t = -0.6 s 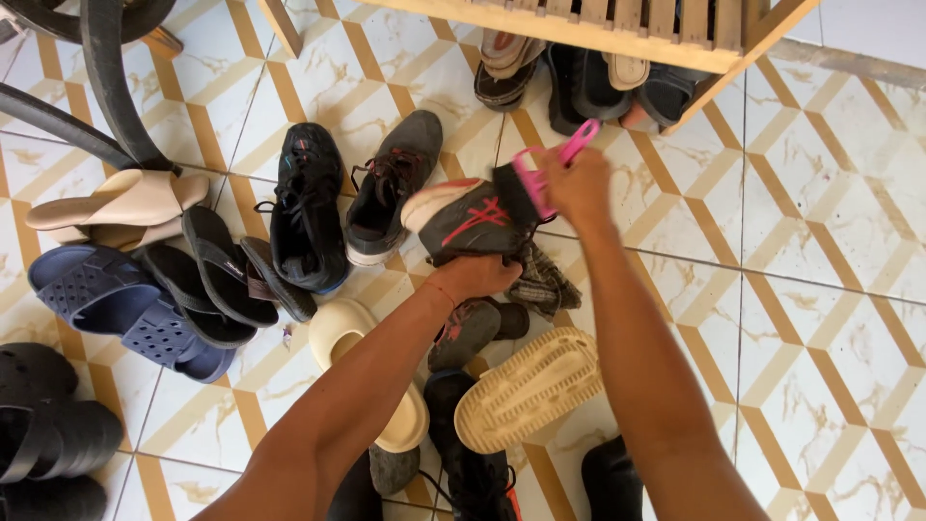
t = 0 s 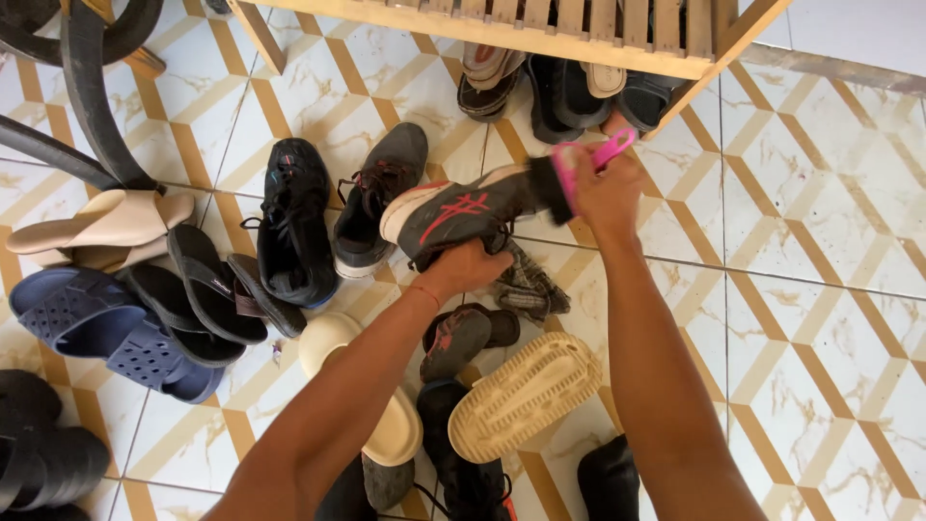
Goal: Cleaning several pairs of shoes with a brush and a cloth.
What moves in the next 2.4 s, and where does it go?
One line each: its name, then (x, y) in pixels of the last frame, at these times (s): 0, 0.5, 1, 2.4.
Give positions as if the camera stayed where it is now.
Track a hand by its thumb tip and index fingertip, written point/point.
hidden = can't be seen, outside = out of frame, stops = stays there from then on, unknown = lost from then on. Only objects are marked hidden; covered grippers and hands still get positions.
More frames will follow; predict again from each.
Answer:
dark gray sneaker with red logo: (463, 214) (492, 193) (473, 158) (436, 153)
pink shoe brush with black bristles: (572, 177) (599, 150) (550, 144) (495, 191)
left hand: (510, 256)/(487, 250) (481, 214)/(487, 212) (432, 158)/(472, 146) (386, 129)/(438, 115)
right hand: (591, 140)/(592, 143) (611, 128)/(611, 124) (535, 159)/(524, 150) (500, 175)/(490, 180)

